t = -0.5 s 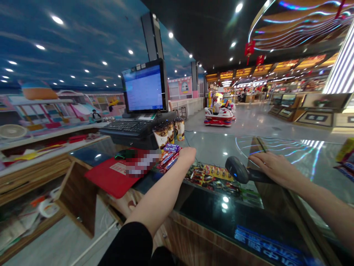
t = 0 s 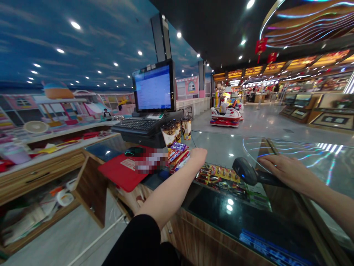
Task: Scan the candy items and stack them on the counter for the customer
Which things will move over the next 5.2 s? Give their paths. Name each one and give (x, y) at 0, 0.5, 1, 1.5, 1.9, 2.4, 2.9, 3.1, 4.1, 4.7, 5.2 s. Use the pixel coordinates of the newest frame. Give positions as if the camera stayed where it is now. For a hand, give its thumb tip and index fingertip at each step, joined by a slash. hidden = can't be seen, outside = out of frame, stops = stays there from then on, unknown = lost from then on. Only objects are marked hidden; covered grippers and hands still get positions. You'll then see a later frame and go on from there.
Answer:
white candy stick with blue ends: hidden (188, 161) (210, 158) (209, 158) (216, 160) (223, 158) (230, 153) (238, 149) (239, 150) (227, 144) (223, 144)
left hand: (202, 154)/(204, 155) (208, 155)/(214, 154) (216, 148)/(224, 143) (210, 157)/(207, 152) (218, 161)/(215, 158) (222, 162)/(217, 159) (219, 154)/(223, 152) (222, 149)/(228, 147) (231, 151)/(232, 148) (218, 145)/(218, 144) (215, 144)/(215, 143)

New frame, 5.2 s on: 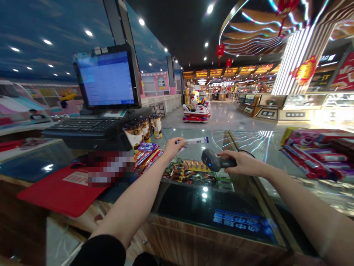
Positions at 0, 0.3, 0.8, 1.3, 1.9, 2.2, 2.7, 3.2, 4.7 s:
white candy stick with blue ends: (193, 141) (191, 141) (191, 141) (192, 142) (192, 141) (193, 141) (200, 141) (206, 143) (288, 134)
left hand: (186, 142)/(186, 141) (185, 142)/(185, 142) (186, 142)/(185, 142) (184, 142)/(185, 141) (186, 143)/(185, 142) (186, 142)/(186, 141) (193, 141)/(192, 141) (199, 142)/(198, 141) unknown
right hand: (226, 170)/(218, 157) (225, 165)/(218, 153) (224, 165)/(219, 155) (225, 166)/(219, 155) (223, 171)/(217, 158) (222, 163)/(217, 155) (227, 147)/(222, 142) (225, 146)/(219, 144) (313, 151)/(301, 140)

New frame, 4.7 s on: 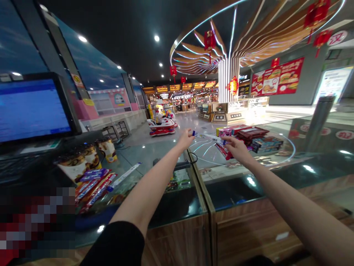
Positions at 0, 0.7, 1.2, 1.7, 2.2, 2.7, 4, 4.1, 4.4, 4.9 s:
white candy stick with blue ends: (209, 137) (230, 143) (227, 146) (227, 148) (224, 150) (221, 149) (221, 154) stops
right hand: (225, 145)/(220, 139) (239, 151)/(236, 143) (237, 153)/(233, 144) (234, 155)/(229, 148) (230, 158)/(226, 152) (232, 158)/(228, 151) (192, 156)/(189, 150) (187, 156)/(184, 151) (182, 157)/(180, 153) unknown

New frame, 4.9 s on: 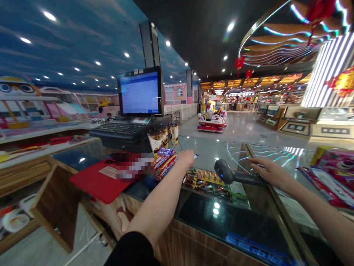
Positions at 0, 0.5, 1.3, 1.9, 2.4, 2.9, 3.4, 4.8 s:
white candy stick with blue ends: (191, 157) (204, 152) (241, 153) (241, 148) (237, 148) (218, 145) (216, 145) (214, 144)
left hand: (193, 160)/(194, 156) (203, 155)/(206, 146) (234, 157)/(241, 146) (223, 153)/(223, 146) (220, 147)/(216, 145) (207, 146)/(203, 146) (205, 146)/(200, 145) (203, 145)/(200, 144)

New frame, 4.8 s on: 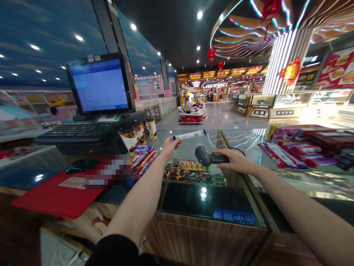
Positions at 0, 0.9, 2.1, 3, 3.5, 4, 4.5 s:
white candy stick with blue ends: (190, 135) (199, 136) (280, 139) (281, 145) (280, 147) (281, 147) (286, 147)
left hand: (181, 138)/(178, 138) (191, 137)/(188, 136) (264, 131)/(262, 125) (272, 135)/(272, 131) (268, 136)/(270, 133) (266, 135)/(266, 131) (253, 134)/(256, 132)
right hand: (217, 166)/(211, 152) (218, 141)/(213, 138) (306, 155)/(294, 148) (302, 159)/(290, 156) (299, 160)/(289, 157) (304, 160)/(293, 155) (298, 158)/(289, 153)

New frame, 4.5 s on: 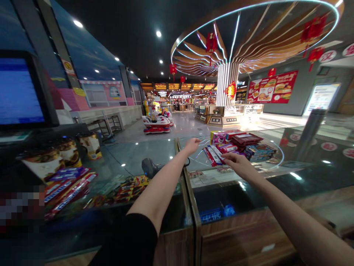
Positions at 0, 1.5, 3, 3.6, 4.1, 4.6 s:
bunch of red and purple candy packs: (67, 189) (67, 189) (82, 185) (120, 166) stops
left hand: (198, 144)/(201, 142) (116, 165)/(123, 161) (96, 179)/(79, 169) (129, 165)/(126, 153) (128, 163)/(130, 157) (126, 157)/(130, 152)
right hand: (224, 160)/(220, 158) (167, 160)/(164, 155) (169, 160)/(166, 158) stops

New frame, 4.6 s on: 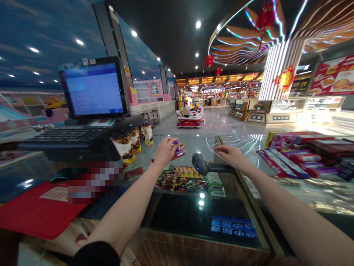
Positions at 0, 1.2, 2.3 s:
bunch of red and purple candy packs: (171, 152) (164, 156) (164, 156)
short purple candy pack: (175, 143) (199, 142) (203, 142)
left hand: (177, 145)/(179, 141) (197, 144)/(195, 143) (198, 146)/(199, 140)
right hand: (219, 153)/(214, 150) (209, 147)/(205, 139) (211, 144)/(208, 142)

